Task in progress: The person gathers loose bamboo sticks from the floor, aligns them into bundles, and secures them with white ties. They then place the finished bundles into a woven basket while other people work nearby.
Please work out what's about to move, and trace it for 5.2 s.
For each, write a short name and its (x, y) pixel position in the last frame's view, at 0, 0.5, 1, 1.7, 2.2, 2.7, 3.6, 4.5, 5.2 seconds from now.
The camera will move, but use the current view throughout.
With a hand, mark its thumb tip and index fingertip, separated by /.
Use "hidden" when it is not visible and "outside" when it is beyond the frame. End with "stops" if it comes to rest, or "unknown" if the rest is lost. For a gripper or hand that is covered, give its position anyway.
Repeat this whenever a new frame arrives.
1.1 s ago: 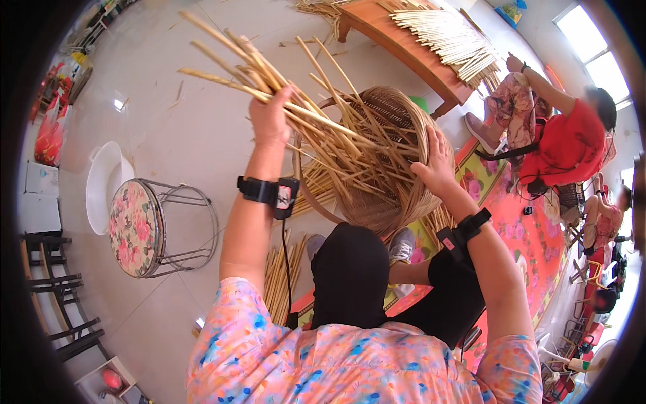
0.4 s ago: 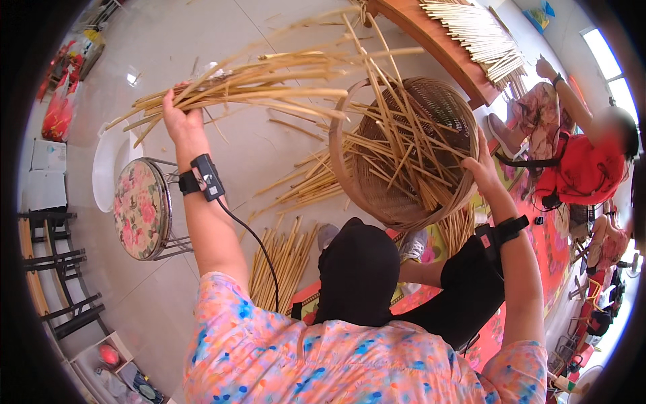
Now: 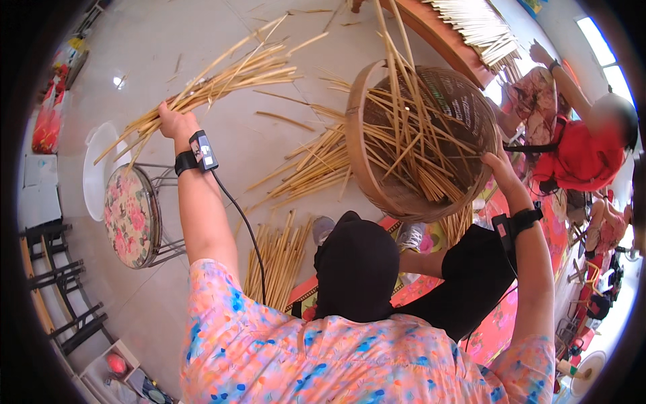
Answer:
woven basket with handle: (424, 141) (413, 141) (409, 144) (393, 145) (397, 149) (390, 149) (393, 149) (393, 137) (421, 83)
large bunch of bamboo sticks: (217, 85) (257, 115) (269, 118) stops
small bunch of bamboo sticks: (406, 91) (406, 91) (406, 91) (406, 91) (358, 86) (346, 90) (225, 109) (276, 116) hidden
left hand: (162, 103)/(165, 104) (250, 129)/(234, 121) (299, 128)/(307, 129) (319, 145)/(301, 124) (381, 125)/(402, 105) (371, 121)/(367, 120) (234, 97)/(233, 97) (292, 141)/(292, 146) (321, 138)/(322, 142)
right hand: (484, 155)/(489, 123) (481, 154)/(486, 118) (475, 155)/(478, 116) (477, 128)/(465, 132) (476, 133)/(466, 138) (470, 132)/(460, 137) (472, 132)/(463, 139) (481, 114)/(469, 118) (510, 30)/(500, 33)

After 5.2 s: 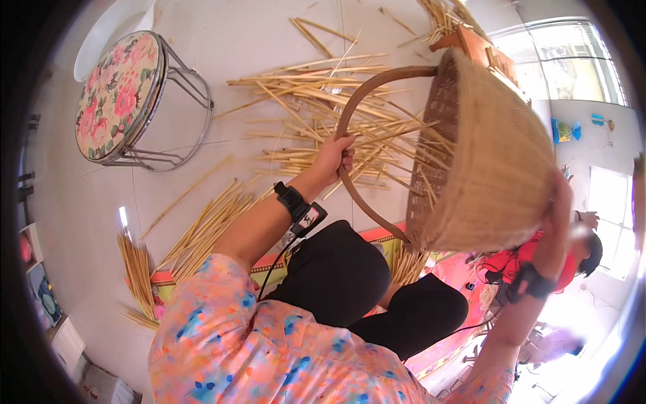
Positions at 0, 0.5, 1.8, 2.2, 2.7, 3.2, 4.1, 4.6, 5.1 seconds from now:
woven basket with handle: (474, 157) (490, 160) (418, 151) (403, 149) (389, 148) (395, 151) (427, 166) (466, 184) (459, 188)
single long bamboo stick: hidden hidden (411, 149) (388, 144) (369, 138) (379, 148) (333, 152) hidden hidden
left hand: (354, 137)/(351, 141) (368, 124)/(366, 138) (364, 119)/(362, 123) (374, 132)/(383, 122) (356, 131)/(360, 130) (353, 138)/(344, 131) (299, 144)/(305, 137) (283, 102)/(285, 98) (406, 173)/(425, 168)
right hand: (558, 170)/(548, 163) (579, 195)/(571, 182) (455, 202)/(468, 190) (451, 206)/(469, 191) (453, 201)/(467, 181) (456, 201)/(476, 175) (475, 209)/(491, 192) (502, 238)/(523, 227) (496, 242)/(516, 223)

